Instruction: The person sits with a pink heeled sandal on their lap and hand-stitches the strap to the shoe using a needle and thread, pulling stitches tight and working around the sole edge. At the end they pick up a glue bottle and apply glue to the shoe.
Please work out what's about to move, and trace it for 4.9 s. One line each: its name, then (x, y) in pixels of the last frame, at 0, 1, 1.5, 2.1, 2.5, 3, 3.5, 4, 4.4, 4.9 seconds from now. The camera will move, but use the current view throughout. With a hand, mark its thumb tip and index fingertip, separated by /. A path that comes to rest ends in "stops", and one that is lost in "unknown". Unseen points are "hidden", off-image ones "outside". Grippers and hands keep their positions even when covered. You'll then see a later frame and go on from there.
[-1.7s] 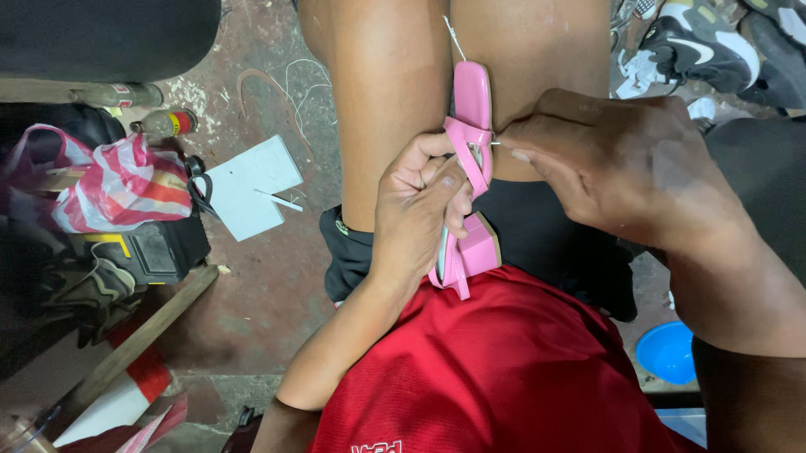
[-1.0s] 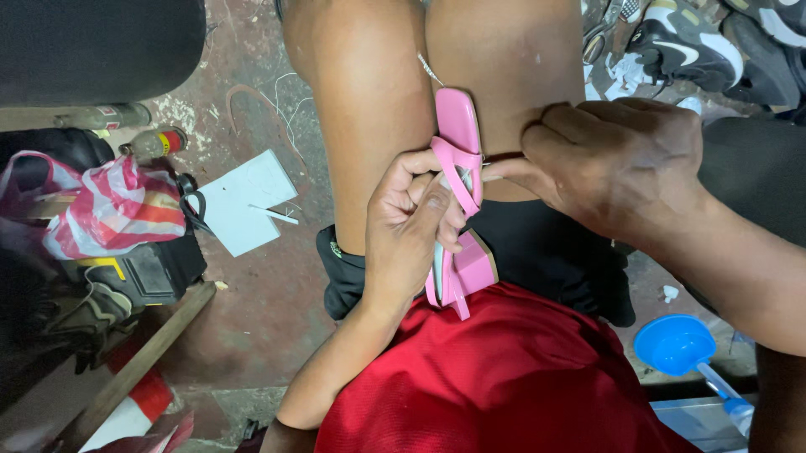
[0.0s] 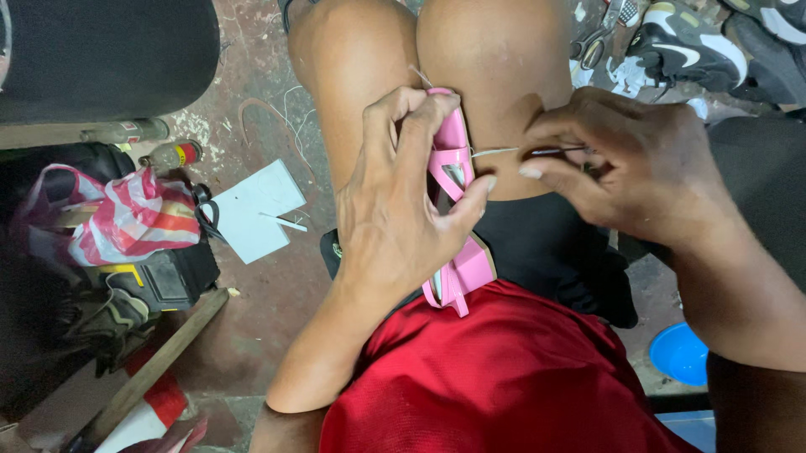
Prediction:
pink heeled sandal: (456, 204) (388, 213) (391, 211) (411, 206) (419, 203) (409, 202) (415, 202) (409, 202) stops
stitching awl: (569, 151) (470, 161) (451, 169) (516, 163) (509, 163) (488, 163) (496, 181) (520, 163) (520, 151) (477, 169)
white stitching thread: (494, 151) (404, 168) (398, 165) (434, 164) (427, 160) (412, 159) (422, 174) (437, 159) (436, 159) (410, 166)
left hand: (477, 185)/(441, 105) (388, 202)/(334, 114) (392, 205)/(338, 109) (423, 181)/(407, 150) (402, 173)/(397, 157) (390, 171)/(382, 146) (402, 186)/(389, 137) (410, 165)/(418, 138) (421, 172)/(421, 129) (412, 180)/(403, 125)
right hand: (523, 173)/(540, 142) (434, 157)/(439, 146) (418, 167)/(421, 147) (471, 161)/(473, 152) (447, 174)/(440, 151) (433, 165)/(437, 148) (452, 191)/(462, 183) (461, 169)/(469, 156) (458, 148)/(468, 137) (415, 178)/(415, 152)

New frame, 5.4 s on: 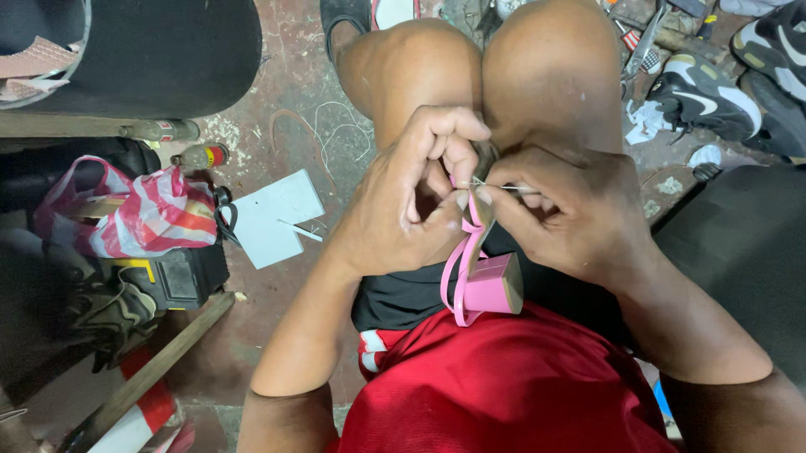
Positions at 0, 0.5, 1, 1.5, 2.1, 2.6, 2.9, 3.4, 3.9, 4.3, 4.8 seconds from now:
stitching awl: (529, 190) (565, 189) (623, 168) (609, 185) (587, 187) (576, 181) (555, 195) (677, 36) (583, 139) (523, 205) (532, 182)
white stitching thread: (479, 182) (488, 176) (519, 161) (509, 175) (519, 172) (497, 186) (486, 189) (494, 193) (489, 195) (498, 192) (508, 167)
left hand: (461, 198)/(466, 133) (464, 189)/(468, 146) (493, 202)/(479, 181) (476, 190)/(464, 169) (487, 181)/(507, 157) (504, 192)/(502, 155) (493, 196)/(498, 147) (503, 205)/(488, 132) (496, 214)/(488, 135) (453, 232)/(446, 222) (451, 182)/(455, 139)
right hand: (485, 194)/(500, 182) (499, 177)/(511, 168) (593, 153)/(586, 166) (608, 140)/(600, 150) (525, 181)/(531, 169) (513, 181)/(520, 166) (493, 198)/(491, 184) (675, 84)/(678, 53) (531, 190)/(531, 159) (467, 237)/(485, 154) (490, 195)/(495, 137)

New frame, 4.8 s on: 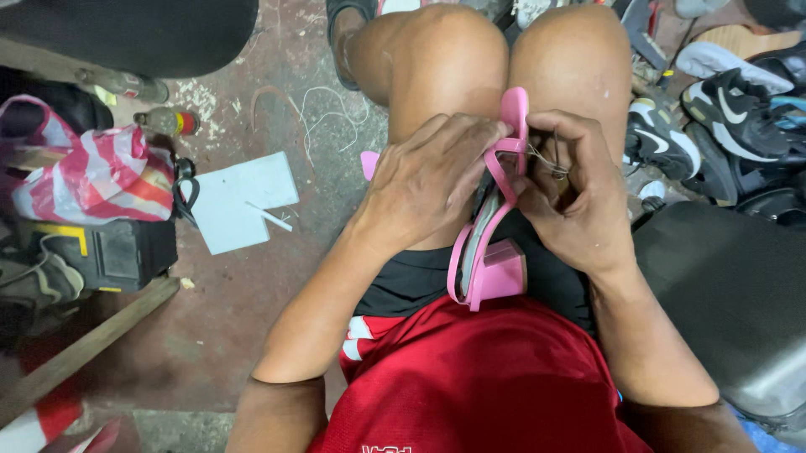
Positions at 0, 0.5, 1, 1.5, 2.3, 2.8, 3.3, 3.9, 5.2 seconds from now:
stitching awl: (558, 174) (561, 174) (552, 176) (553, 179) (545, 174) (550, 177) (554, 175) (563, 174) (527, 174)
white stitching thread: (539, 156) (541, 155) (533, 158) (524, 157) (466, 165) (481, 163) (489, 163) (504, 158) (461, 159)
left hand: (481, 165)/(497, 122) (484, 172)/(467, 173) (488, 170)/(492, 140) (483, 161)/(488, 142) (433, 173)/(438, 170) (465, 173)/(461, 165) (462, 176)/(471, 160) (486, 161)/(496, 138) (438, 156)/(440, 154)
right hand: (513, 184)/(531, 127) (511, 185)/(533, 122) (504, 182)/(530, 121) (507, 182)/(529, 123) (501, 187)/(523, 127) (503, 182)/(528, 120) (507, 183)/(534, 121) (512, 182)/(542, 118) (489, 190)/(510, 123)

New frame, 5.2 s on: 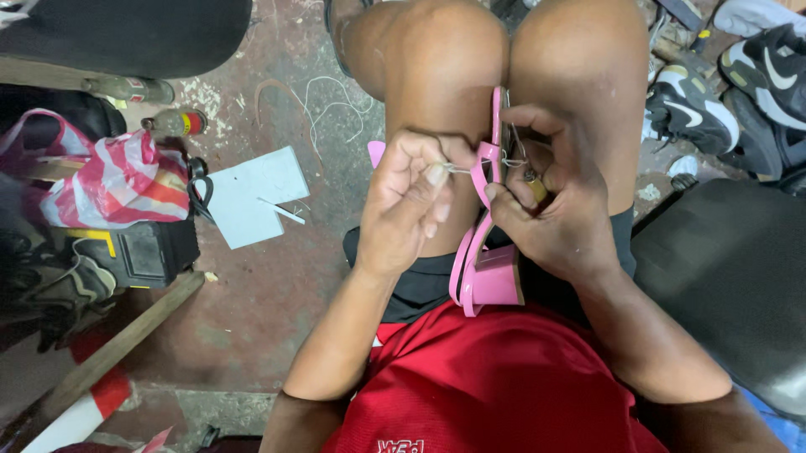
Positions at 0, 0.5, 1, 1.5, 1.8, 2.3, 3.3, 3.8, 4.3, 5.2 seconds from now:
pink heeled sandal: (487, 204) (488, 204) (486, 202) (498, 200) (498, 200) (498, 200) (498, 200) (498, 200) (498, 200) (515, 221)
stitching awl: (531, 179) (537, 178) (530, 178) (577, 192) (595, 186) (622, 177) (622, 161) (622, 150) (605, 133) (574, 196)
white stitching thread: (458, 169) (439, 166) (501, 163) (512, 178) (518, 173) (532, 163) (512, 166) (522, 168) (524, 171) (529, 202)
left hand: (434, 167)/(436, 164) (403, 169)/(397, 151) (457, 175)/(417, 202) (458, 172)/(424, 196) (456, 171)/(423, 193) (441, 172)/(414, 198) (468, 187)/(451, 179) (483, 184)/(426, 187) (478, 179)/(425, 186) (489, 222)/(486, 193)
right hand: (492, 195)/(511, 125) (493, 189)/(515, 125) (482, 193)/(512, 119) (567, 207)/(578, 129) (526, 165)/(532, 145) (587, 176)/(594, 173) (537, 170)/(556, 167) (594, 149)/(595, 170) (567, 128)/(575, 153) (601, 225)/(611, 179)

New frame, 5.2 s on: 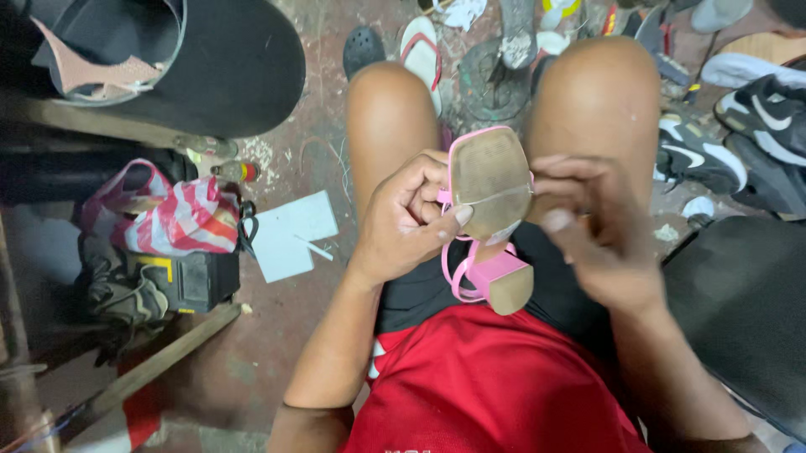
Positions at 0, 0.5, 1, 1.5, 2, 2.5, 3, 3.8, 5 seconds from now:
pink heeled sandal: (489, 216) (497, 231) (500, 222) (531, 211) (501, 241) (464, 245) (463, 173) (436, 171) (470, 177)
stitching awl: (546, 204) (542, 230) (546, 220) (551, 219) (514, 253) hidden hidden hidden hidden
white stitching thread: (494, 196) (491, 204) (496, 187) (437, 150) (453, 185) (469, 220) (468, 145) (431, 144) hidden
large metal scissors: (627, 121) (627, 121) (627, 121) (627, 121) (627, 121) (627, 121) (627, 121) (628, 94) (646, 135)
left hand: (464, 214)/(459, 191) (440, 194)/(447, 202) (444, 179)/(454, 193) (443, 170)/(436, 133) (489, 206)/(486, 164) (473, 221)/(447, 176) (481, 161)/(450, 129) (419, 130)/(390, 98) (473, 153)/(452, 106)
right hand: (555, 215)/(561, 179) (515, 242)/(507, 225) (523, 230)/(515, 214) (563, 197)/(528, 192) (531, 215)/(493, 218) (547, 243)/(560, 195) (637, 92)/(626, 85) (610, 80)/(638, 78) (662, 198)/(619, 209)

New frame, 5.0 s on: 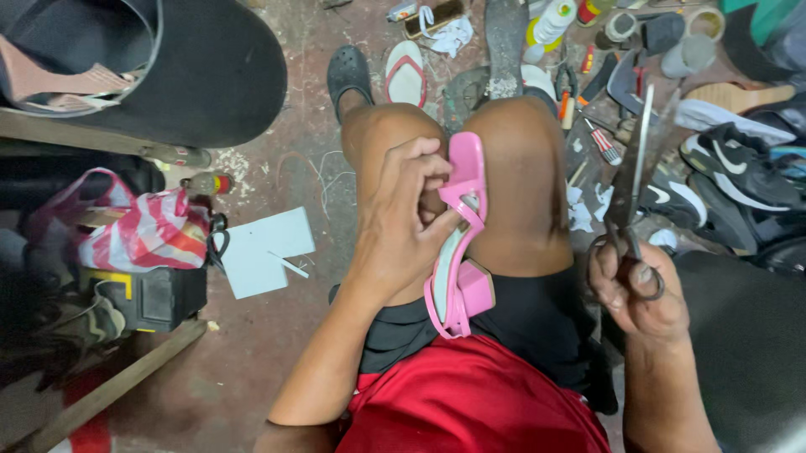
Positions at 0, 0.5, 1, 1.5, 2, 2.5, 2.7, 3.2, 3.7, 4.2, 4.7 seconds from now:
white stitching thread: hidden hidden (469, 200) (466, 199) hidden hidden hidden hidden hidden (441, 205) (420, 184)
large metal scissors: (630, 195) (568, 275) (533, 276) (535, 276) (560, 288) (560, 280) (564, 280) (562, 281) (541, 279) (534, 291) (630, 267)
left hand: (463, 210)/(445, 165) (445, 221)/(440, 199) (456, 208)/(447, 196) (457, 211)/(448, 198) (454, 212)/(444, 204) (449, 214)/(441, 207) (452, 216)/(440, 208) (447, 214)/(436, 208) (447, 221)/(441, 215) (424, 222)/(422, 212) (480, 239)/(444, 164)
right hand: (647, 267)/(603, 268) (593, 358)/(588, 357) (563, 356)/(574, 360) (578, 353)/(579, 364) (591, 363)/(606, 381) (580, 354)/(584, 371) (571, 349)/(587, 370) (572, 343)/(576, 370) (550, 340)/(559, 366) (546, 359)/(564, 375) (666, 353)/(601, 337)

